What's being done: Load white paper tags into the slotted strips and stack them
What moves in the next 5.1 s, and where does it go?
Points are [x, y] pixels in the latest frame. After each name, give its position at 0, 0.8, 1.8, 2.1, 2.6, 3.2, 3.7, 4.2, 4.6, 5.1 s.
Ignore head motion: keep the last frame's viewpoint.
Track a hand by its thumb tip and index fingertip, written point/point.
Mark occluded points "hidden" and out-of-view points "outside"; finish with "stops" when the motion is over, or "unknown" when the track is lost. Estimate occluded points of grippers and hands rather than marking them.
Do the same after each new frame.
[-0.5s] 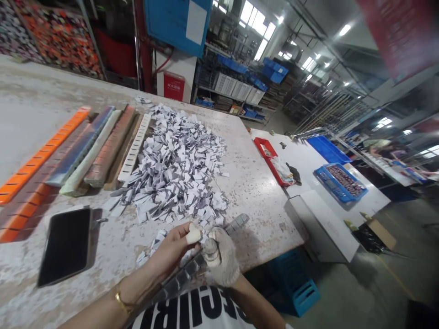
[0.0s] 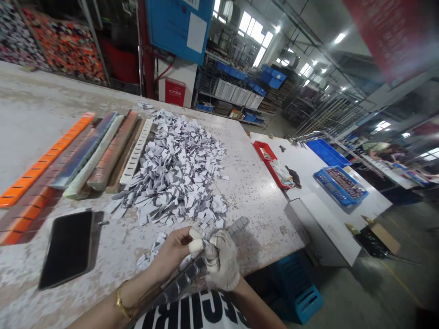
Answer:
white paper tag: [205, 242] [216, 267] [212, 263] [208, 262] hidden hidden hidden hidden hidden hidden
white paper tag: hidden hidden hidden hidden hidden hidden [206, 233] [211, 242] stops
left hand: [207, 244]/[200, 245] [200, 276]/[199, 264] [200, 274]/[200, 265] [199, 273]/[197, 267] [196, 269]/[193, 267] [204, 242]/[201, 247] [199, 241]/[199, 243] unknown
right hand: [211, 248]/[209, 243] [224, 257]/[225, 259] [214, 257]/[210, 248] [227, 241]/[227, 243] [224, 222]/[229, 221] unknown

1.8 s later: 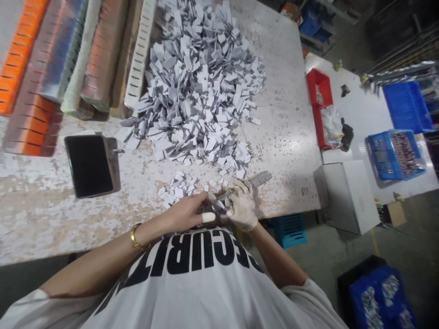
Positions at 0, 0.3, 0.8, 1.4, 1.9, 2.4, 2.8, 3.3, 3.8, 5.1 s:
grey slotted strip: [204, 207] [206, 208] [205, 213] [204, 220] stops
white paper tag: hidden hidden hidden hidden [223, 180] [228, 190] [230, 193] [233, 194] [242, 179] [227, 199]
left hand: [213, 214]/[213, 205] [212, 212]/[210, 205] [209, 208]/[206, 205] [221, 189]/[216, 191] [215, 186]/[214, 187] unknown
right hand: [226, 199]/[222, 191] [243, 190]/[242, 190] [240, 170]/[246, 169] unknown

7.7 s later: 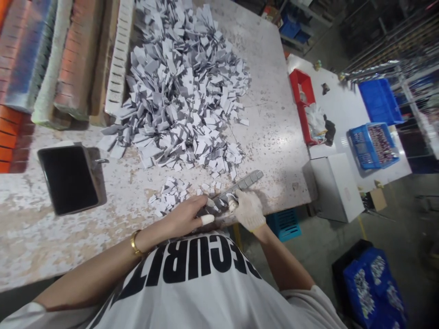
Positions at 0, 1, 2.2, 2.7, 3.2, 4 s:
grey slotted strip: [202, 211] [201, 215] [201, 211] [202, 215] [202, 212] [201, 225]
left hand: [211, 215]/[208, 212] [223, 193]/[224, 196] [215, 191]/[222, 195] [220, 192]/[224, 199] [215, 191]/[222, 196] [227, 175]/[217, 184]
right hand: [232, 196]/[234, 200] [232, 202]/[233, 198] [226, 196]/[229, 196] [231, 198]/[234, 201] [230, 199]/[232, 199] [231, 179]/[231, 176]

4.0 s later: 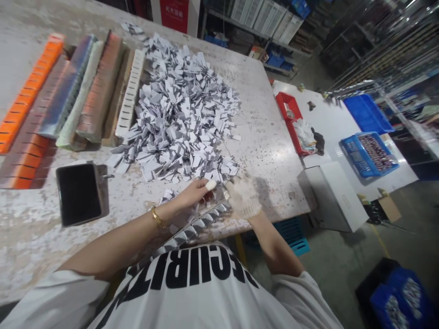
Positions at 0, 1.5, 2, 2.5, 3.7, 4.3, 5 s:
white paper tag: [221, 187] [219, 204] [213, 206] [208, 208] [233, 208] [228, 207] hidden
left hand: [220, 184]/[212, 194] [210, 210]/[203, 222] [198, 193]/[195, 196] [208, 214]/[195, 214] [216, 221]/[212, 217] [216, 221]/[211, 217] [204, 219]/[197, 220]

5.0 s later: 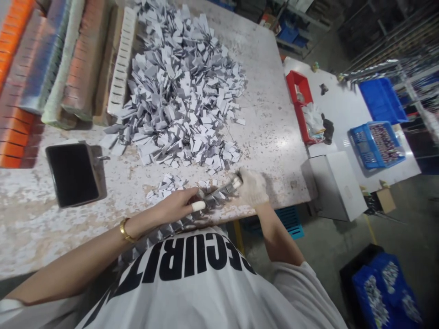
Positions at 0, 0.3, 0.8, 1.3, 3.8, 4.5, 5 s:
white paper tag: hidden [226, 168] [219, 176] [219, 182] [216, 198] [226, 194] [231, 194]
left hand: [203, 204]/[196, 205] [204, 200]/[198, 201] [220, 175]/[217, 177] [218, 184]/[208, 180] [216, 191]/[215, 192] [221, 198]/[215, 194] unknown
right hand: [231, 176]/[237, 178] [228, 166]/[229, 165] [226, 174]/[221, 167] [227, 178]/[222, 184] unknown

